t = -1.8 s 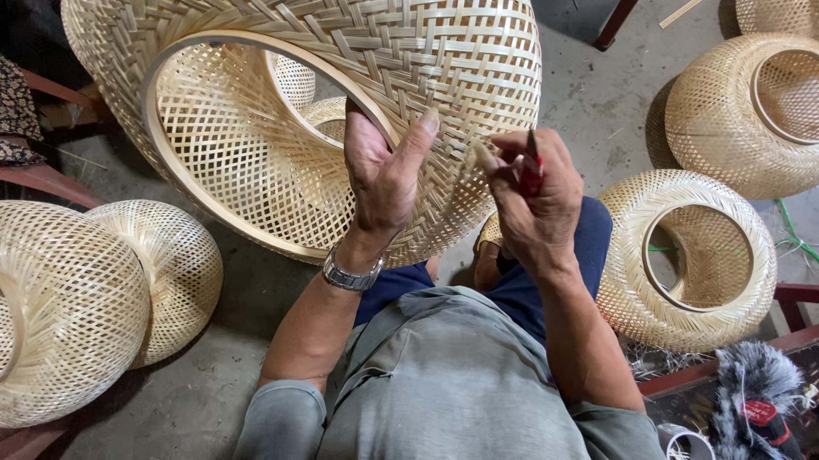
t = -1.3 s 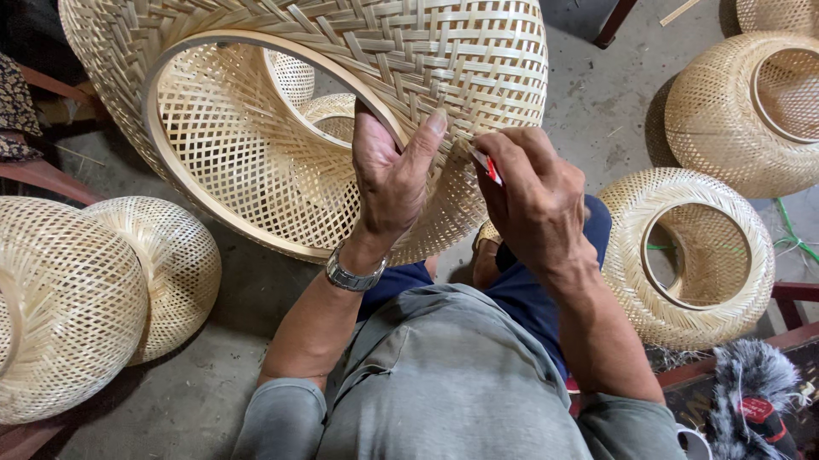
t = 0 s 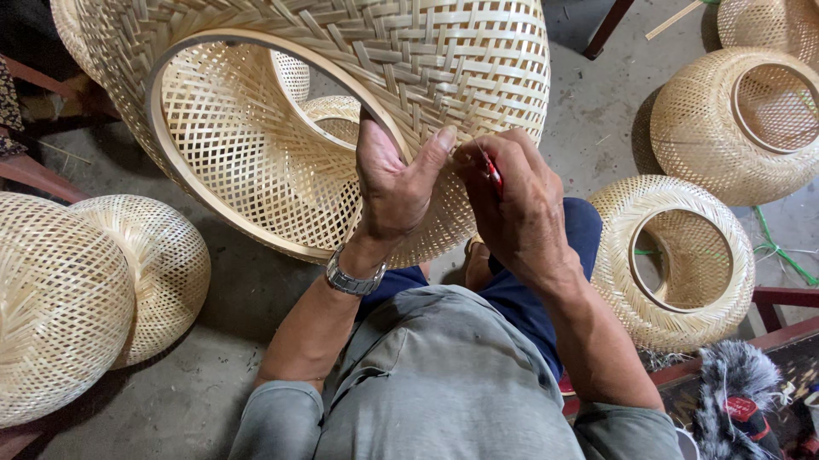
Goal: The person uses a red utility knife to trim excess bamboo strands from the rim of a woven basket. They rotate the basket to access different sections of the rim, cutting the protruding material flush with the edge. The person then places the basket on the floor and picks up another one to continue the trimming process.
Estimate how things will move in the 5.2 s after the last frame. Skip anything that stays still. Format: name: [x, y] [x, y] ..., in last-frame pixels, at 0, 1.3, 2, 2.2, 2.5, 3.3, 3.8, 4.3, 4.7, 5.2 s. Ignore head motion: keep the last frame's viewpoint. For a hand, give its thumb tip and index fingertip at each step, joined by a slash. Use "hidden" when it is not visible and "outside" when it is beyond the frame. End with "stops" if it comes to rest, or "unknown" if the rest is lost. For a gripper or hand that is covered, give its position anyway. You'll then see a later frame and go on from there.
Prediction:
red utility knife with a long handle: [494, 175] [539, 153] [520, 180] [493, 162] [492, 155] [490, 136] [483, 130] [485, 135] [516, 160] [507, 154]
round woven bamboo basket: [307, 96] [326, 98] [308, 85] [308, 82] [284, 75] [287, 84] [290, 87] stops
left hand: [446, 131]/[420, 95] outside outside [417, 9]/[396, 3] [411, 31]/[388, 38] [442, 102]/[438, 92] [446, 109]/[448, 97] [447, 116]/[443, 102] [448, 123]/[448, 110] [445, 126]/[447, 105]
right hand: [466, 163]/[468, 149] [538, 158]/[550, 106] [484, 182]/[545, 100] [476, 181]/[499, 115] [499, 182]/[501, 134] [483, 144]/[502, 113] [478, 142]/[492, 135] [478, 144]/[491, 132] [461, 153]/[482, 116] [465, 150]/[475, 119]

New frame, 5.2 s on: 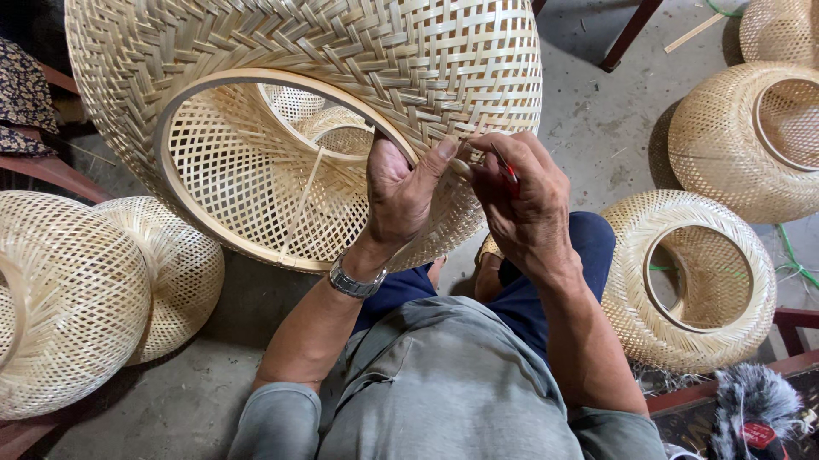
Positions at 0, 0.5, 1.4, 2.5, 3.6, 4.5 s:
red utility knife with a long handle: [509, 174] [585, 138] [553, 157] [500, 156] [556, 257] hidden
round woven bamboo basket: [302, 109] [334, 106] [335, 108] [307, 113] [322, 113] [314, 112]
left hand: [449, 145]/[451, 125] [423, 167]/[445, 167] outside/[352, 9] [391, 44]/[346, 15] [351, 16]/outside [366, 24]/[338, 5]
right hand: [468, 169]/[479, 139] [533, 165]/[593, 55] [544, 170]/[562, 118] [484, 162]/[509, 110] [550, 177]/[560, 157] [473, 190]/[482, 133]

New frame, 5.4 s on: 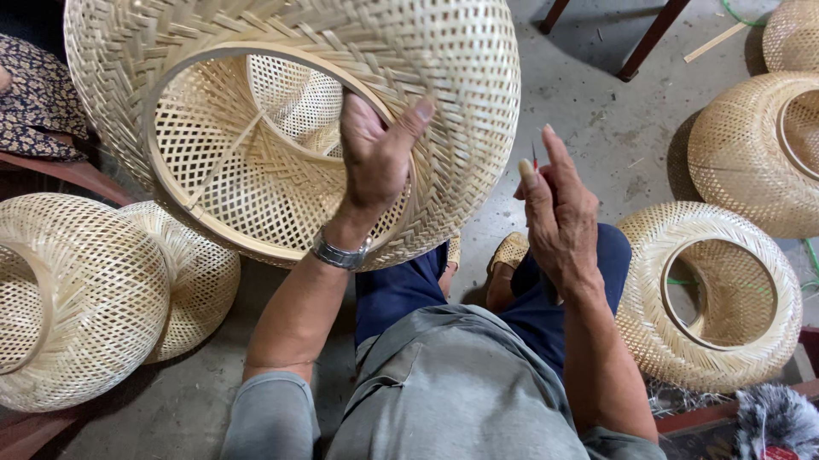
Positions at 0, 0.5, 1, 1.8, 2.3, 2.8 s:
red utility knife with a long handle: [541, 192] [549, 247] [519, 252] [560, 216] [589, 190] [562, 236]
round woven bamboo basket: [292, 102] [290, 119] [342, 106] [553, 45] [394, 130] [360, 160]
left hand: [429, 100]/[405, 106] [468, 145]/[460, 150] [499, 172]/[494, 181] [343, 209]/[413, 132] [246, 169]/[298, 139] [245, 181]/[294, 157]
right hand: [527, 172]/[547, 129] [543, 162]/[544, 140] [532, 197]/[507, 216] [613, 163]/[574, 154] [610, 176]/[577, 151] [575, 159]/[557, 182]

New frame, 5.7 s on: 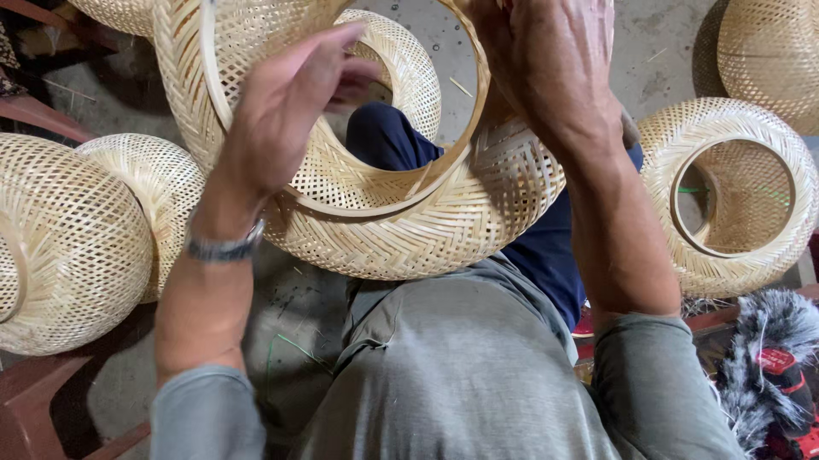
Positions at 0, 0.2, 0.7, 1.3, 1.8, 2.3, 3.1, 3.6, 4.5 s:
red utility knife with a long handle: [624, 125] [493, 28] [662, 128] [575, 152] [597, 139] [592, 176] [604, 196] [685, 201] [770, 142]
round woven bamboo basket: [358, 102] [387, 98] [403, 68] outside outside outside [527, 53] [538, 43] [562, 37]
left hand: [316, 66]/[350, 25] outside outside outside outside [554, 7]/outside [579, 108]/[579, 91] [634, 138]/[645, 110] [673, 171]/[679, 145]
right hand: outside [476, 20]/[503, 30] [610, 96]/[643, 74] [523, 137]/[559, 88] [563, 115]/[600, 108] [553, 152]/[599, 108] [555, 185]/[615, 122] [622, 179]/[711, 107] [658, 85]/[708, 85]

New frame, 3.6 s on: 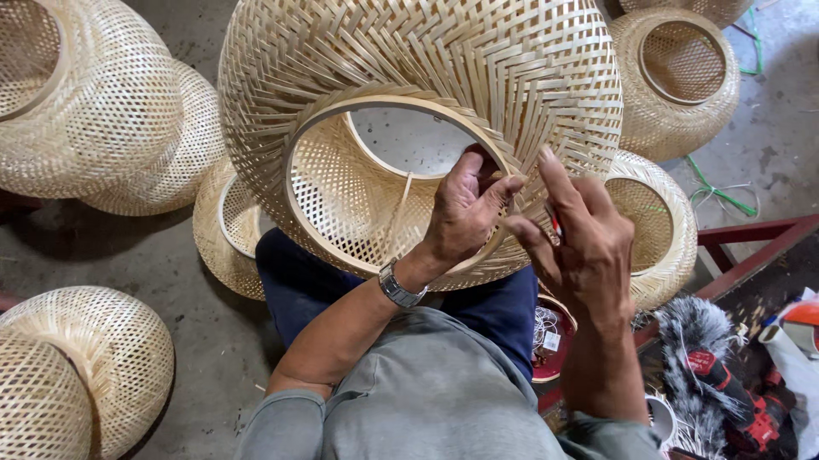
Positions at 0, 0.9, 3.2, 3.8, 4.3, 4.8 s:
red utility knife with a long handle: [555, 227] [599, 170] hidden [615, 199] [591, 290] [557, 296]
round woven bamboo basket: [420, 121] [442, 111] [640, 213] [618, 204] stops
left hand: [513, 181]/[514, 158] [554, 199]/[550, 178] [344, 273]/[338, 258] stops
right hand: [506, 219]/[547, 154] [511, 142]/[544, 137] [733, 187]/[731, 187] [595, 198]/[607, 212] [612, 246]/[608, 252] [597, 274]/[599, 275]

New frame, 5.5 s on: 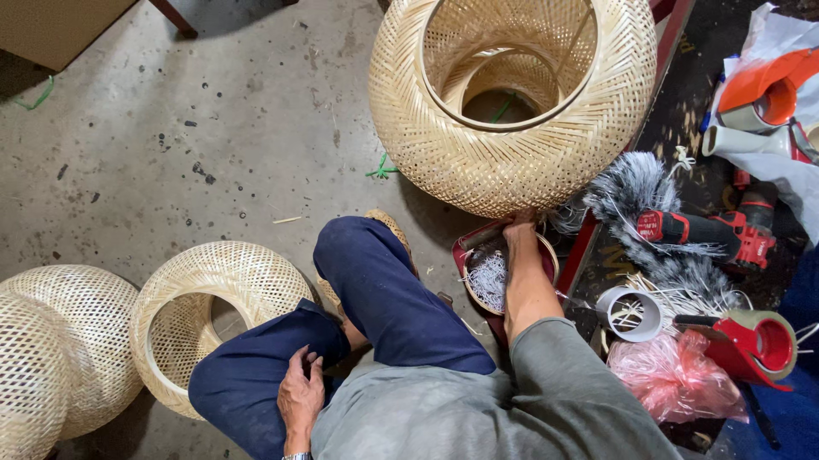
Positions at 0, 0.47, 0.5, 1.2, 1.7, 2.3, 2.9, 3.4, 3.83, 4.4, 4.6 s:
red utility knife with a long handle: [491, 231] [460, 219] [460, 220] [508, 102] [512, 93] [511, 119] [496, 246] [503, 236] [452, 224] [488, 207] [500, 123]
round woven bamboo basket: [512, 83] [512, 83] [512, 83] [479, 53] [496, 77] [490, 104] [495, 98] stops
round woven bamboo basket: [503, 128] [499, 131] [499, 132] [486, 151] [486, 151] [486, 151] [489, 145] [492, 140] [485, 141] stops
left hand: [317, 359]/[304, 347] [319, 357]/[307, 346] [320, 358]/[308, 346] [322, 356]/[310, 344] [323, 358]/[309, 345] [319, 357]/[306, 345] [314, 353]/[303, 341] [307, 360]/[297, 349] [316, 350]/[305, 338] [319, 345]/[308, 332] [324, 345]/[313, 333]
right hand: [537, 177]/[528, 183] [484, 164]/[486, 172] [482, 169]/[484, 173] [450, 91]/[469, 82] [491, 92]/[514, 94] [492, 108]/[509, 110] [501, 189]/[500, 199] [550, 165]/[528, 186] [485, 155]/[476, 169] [462, 198]/[461, 204] [466, 147]/[490, 88]

